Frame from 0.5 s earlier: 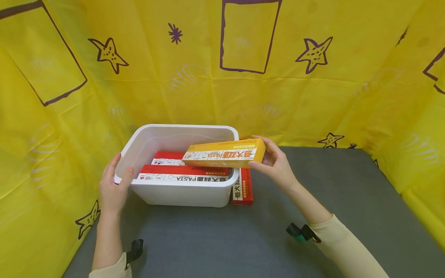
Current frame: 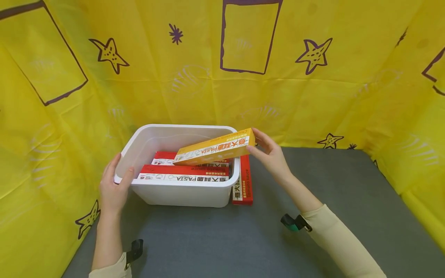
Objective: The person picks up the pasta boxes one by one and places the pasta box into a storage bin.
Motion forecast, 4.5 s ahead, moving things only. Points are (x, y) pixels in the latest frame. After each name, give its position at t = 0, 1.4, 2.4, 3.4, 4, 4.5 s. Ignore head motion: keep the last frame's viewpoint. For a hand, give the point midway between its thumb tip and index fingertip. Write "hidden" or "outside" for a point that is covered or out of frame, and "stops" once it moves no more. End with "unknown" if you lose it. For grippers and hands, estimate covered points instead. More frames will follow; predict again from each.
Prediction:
yellow pasta box: (216, 148) (189, 155) stops
right hand: (248, 139) (231, 152) (248, 169) (243, 188) (237, 190) (237, 189)

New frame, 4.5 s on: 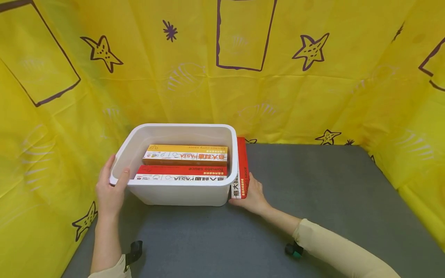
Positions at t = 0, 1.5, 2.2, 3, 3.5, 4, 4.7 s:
red pasta box: (243, 167) (254, 163) (260, 160) (272, 151) (273, 141) (242, 151) (218, 161)
right hand: (235, 187) (257, 175) (267, 167) (294, 156) (307, 150) (284, 151) (259, 151)

